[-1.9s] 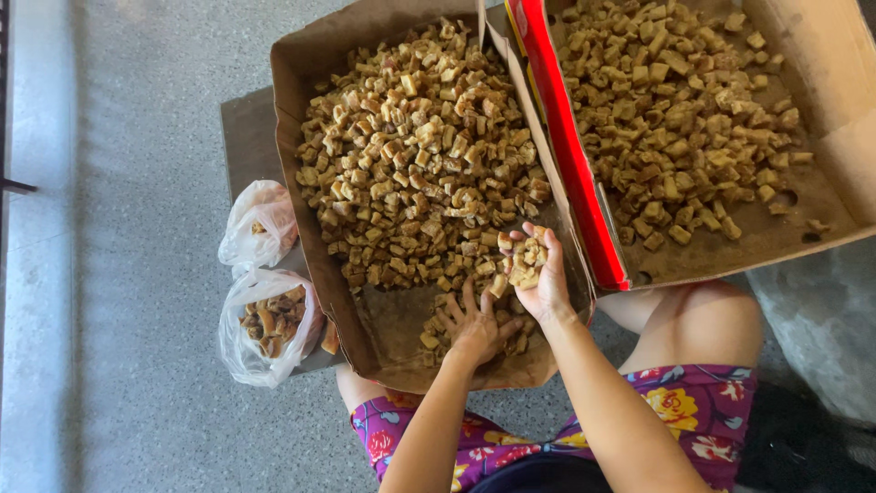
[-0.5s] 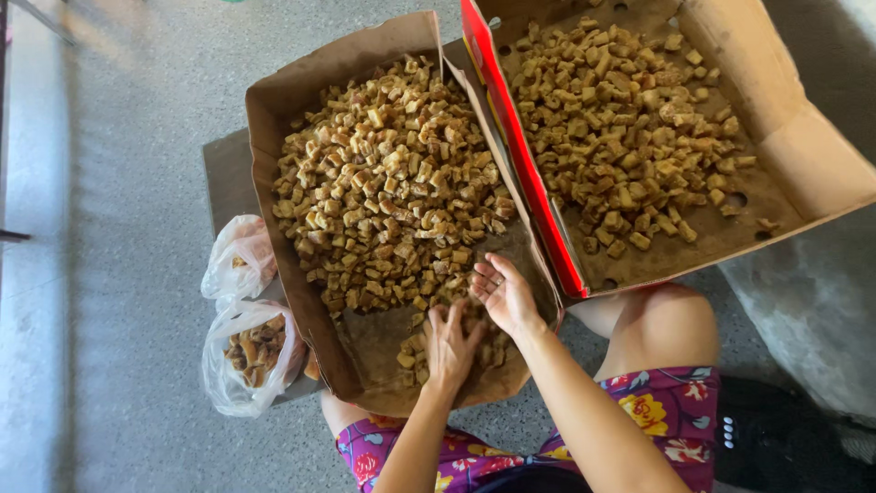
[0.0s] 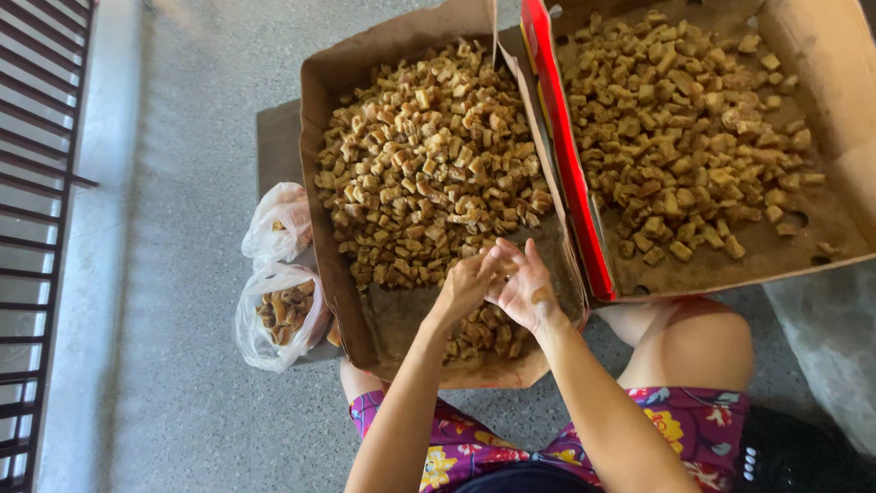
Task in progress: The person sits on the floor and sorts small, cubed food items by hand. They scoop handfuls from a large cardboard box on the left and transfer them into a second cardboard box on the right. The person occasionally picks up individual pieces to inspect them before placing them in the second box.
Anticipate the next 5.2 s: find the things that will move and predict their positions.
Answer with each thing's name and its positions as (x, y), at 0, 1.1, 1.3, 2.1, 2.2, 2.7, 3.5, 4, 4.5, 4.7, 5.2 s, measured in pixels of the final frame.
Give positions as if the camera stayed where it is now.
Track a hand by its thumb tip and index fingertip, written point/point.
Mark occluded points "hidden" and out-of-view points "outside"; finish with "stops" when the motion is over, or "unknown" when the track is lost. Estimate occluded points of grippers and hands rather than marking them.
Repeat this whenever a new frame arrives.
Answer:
handful of golden food cubes: hidden (569, 217) (544, 250) (532, 270) (524, 269) (500, 276) stops
single golden food cube: hidden hidden hidden hidden hidden hidden hidden (485, 288) (471, 295) stops
left hand: (495, 251)/(503, 251) (557, 314)/(563, 302) (498, 277)/(511, 275) (495, 293)/(484, 261) (480, 300)/(472, 268) (466, 290)/(466, 255) (490, 283)/(487, 265) (476, 293)/(486, 285) (456, 297)/(471, 289) (457, 300)/(467, 290) (468, 319)/(467, 289)
right hand: (533, 245)/(501, 246) (590, 177)/(570, 188) (563, 213)/(537, 210) (549, 246)/(532, 243) (546, 244)/(522, 239) (524, 248)/(497, 248) (516, 249)/(484, 254) (526, 249)/(491, 249) stops

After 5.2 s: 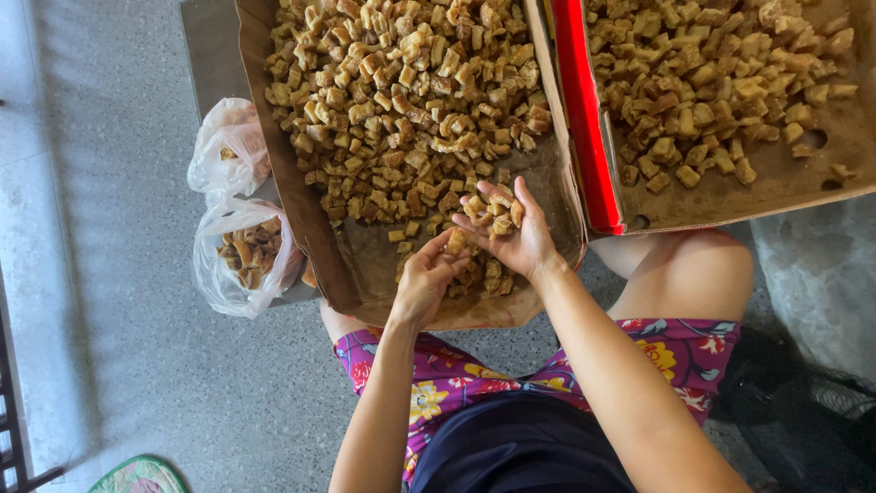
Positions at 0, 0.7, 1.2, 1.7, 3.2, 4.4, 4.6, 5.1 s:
handful of golden food cubes: (494, 215) (515, 197) (507, 200) (511, 198) (505, 203) (503, 196) (509, 201) (510, 197)
left hand: (456, 263)/(454, 229) (472, 278)/(475, 241) (478, 220)/(469, 199) (454, 215)/(453, 188) (498, 228)/(486, 201) (493, 211)/(488, 195) (482, 214)/(483, 187) (448, 259)/(444, 227)
right hand: (525, 181)/(482, 185) (546, 177)/(516, 167) (539, 174)/(499, 165) (541, 173)/(511, 168) (527, 178)/(499, 178) (532, 175)/(497, 170) (533, 171)/(500, 164) (543, 172)/(508, 162)

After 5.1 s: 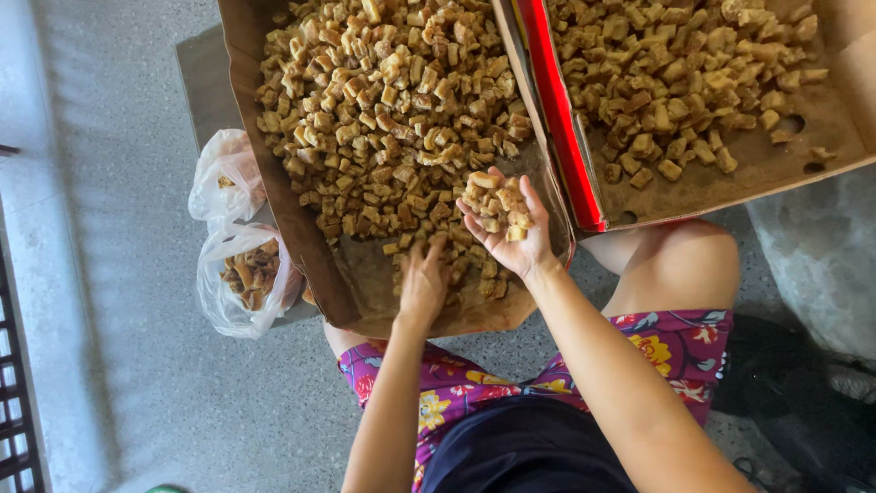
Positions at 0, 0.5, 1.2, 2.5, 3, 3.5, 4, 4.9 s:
handful of golden food cubes: hidden hidden hidden hidden (457, 242) (470, 231) (472, 237) (506, 208)
left hand: (444, 268)/(438, 237) (422, 224)/(426, 209) (397, 251)/(383, 227) (465, 299)/(445, 263) (425, 227)/(440, 223) (448, 236)/(469, 207) (455, 244)/(477, 209) (432, 259)/(433, 247)
right hand: (526, 178)/(492, 170) (519, 181)/(481, 176) (517, 182)/(487, 179) (493, 298)/(492, 259) (475, 197)/(460, 206) (509, 198)/(476, 222) (501, 195)/(458, 202) (532, 182)/(504, 173)

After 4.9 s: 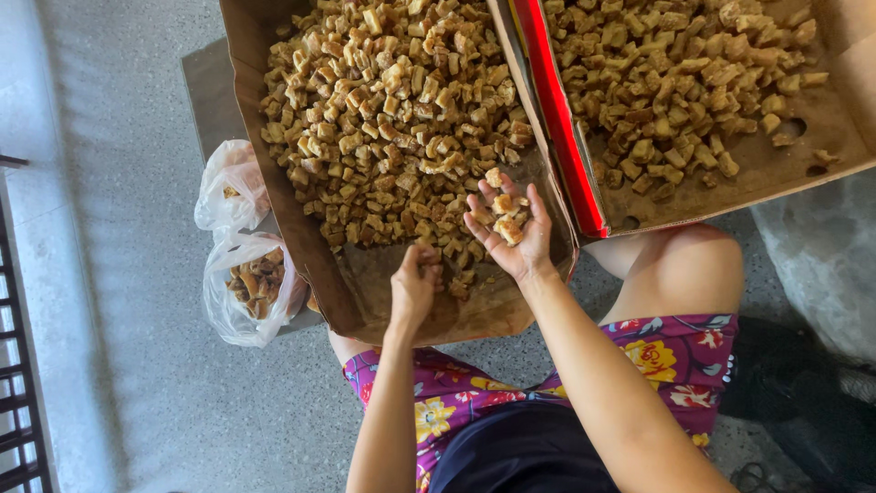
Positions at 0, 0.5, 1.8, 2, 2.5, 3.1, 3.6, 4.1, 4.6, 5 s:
handful of golden food cubes: (506, 212) (483, 224) (479, 237) (480, 238) (500, 216) (496, 219) (479, 233) (486, 225) stops
left hand: (434, 264)/(434, 252) (433, 240)/(450, 220) (459, 239)/(463, 218) (470, 235)/(475, 207) (469, 270)/(461, 236) (460, 261)/(467, 245) (452, 228)/(451, 210) (432, 286)/(426, 274) (440, 287)/(434, 271) (458, 273)/(452, 269)
right hand: (532, 186)/(504, 178) (507, 199)/(477, 197) (494, 204)/(469, 201) (492, 208)/(464, 201) (520, 197)/(506, 184) (531, 191)/(500, 181) (502, 205)/(473, 199) (508, 195)/(479, 199) (514, 194)/(488, 187) (513, 195)/(490, 187)

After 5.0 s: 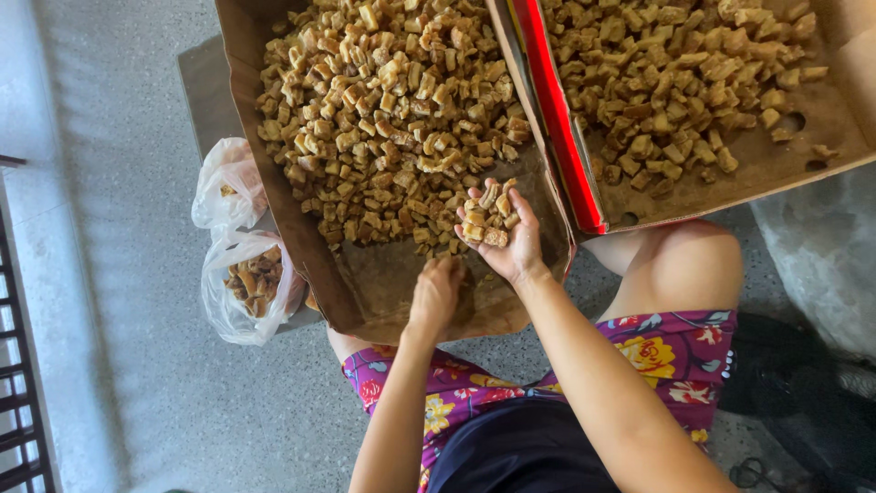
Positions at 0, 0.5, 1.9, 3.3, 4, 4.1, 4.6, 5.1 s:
handful of golden food cubes: hidden hidden hidden hidden (480, 188) (480, 200) (471, 214) (467, 238)
left hand: (458, 268)/(453, 264) (455, 236)/(467, 213) (457, 297)/(415, 251) (420, 194)/(389, 164) (430, 241)/(394, 216) (425, 247)/(389, 225) (466, 222)/(449, 192) (443, 217)/(441, 200)
right hand: (514, 190)/(490, 181) (499, 196)/(469, 192) (508, 139)/(512, 118) (424, 173)/(424, 146) (463, 198)/(469, 166) (488, 175)/(476, 162) (491, 190)/(453, 197) (469, 214)/(455, 212)

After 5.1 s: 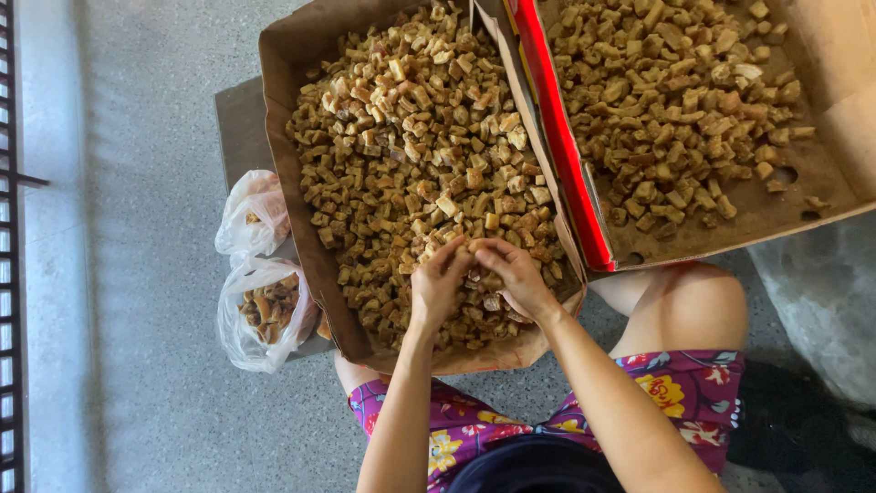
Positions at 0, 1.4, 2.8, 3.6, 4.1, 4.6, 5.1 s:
handful of golden food cubes: (485, 274) (480, 276) (481, 282) (486, 266) (500, 251) (501, 262) (483, 277)
left hand: (463, 253)/(461, 237) (433, 249)/(450, 247) (461, 252)/(464, 254) (447, 241)/(450, 239) (499, 273)/(479, 249) (447, 256)/(463, 253) (457, 250)/(464, 250)
right hand: (487, 252)/(473, 249) (480, 259)/(468, 254) (466, 270)/(454, 260) (491, 242)/(477, 240) (534, 222)/(497, 224) (520, 228)/(498, 231) (478, 259)/(470, 256)

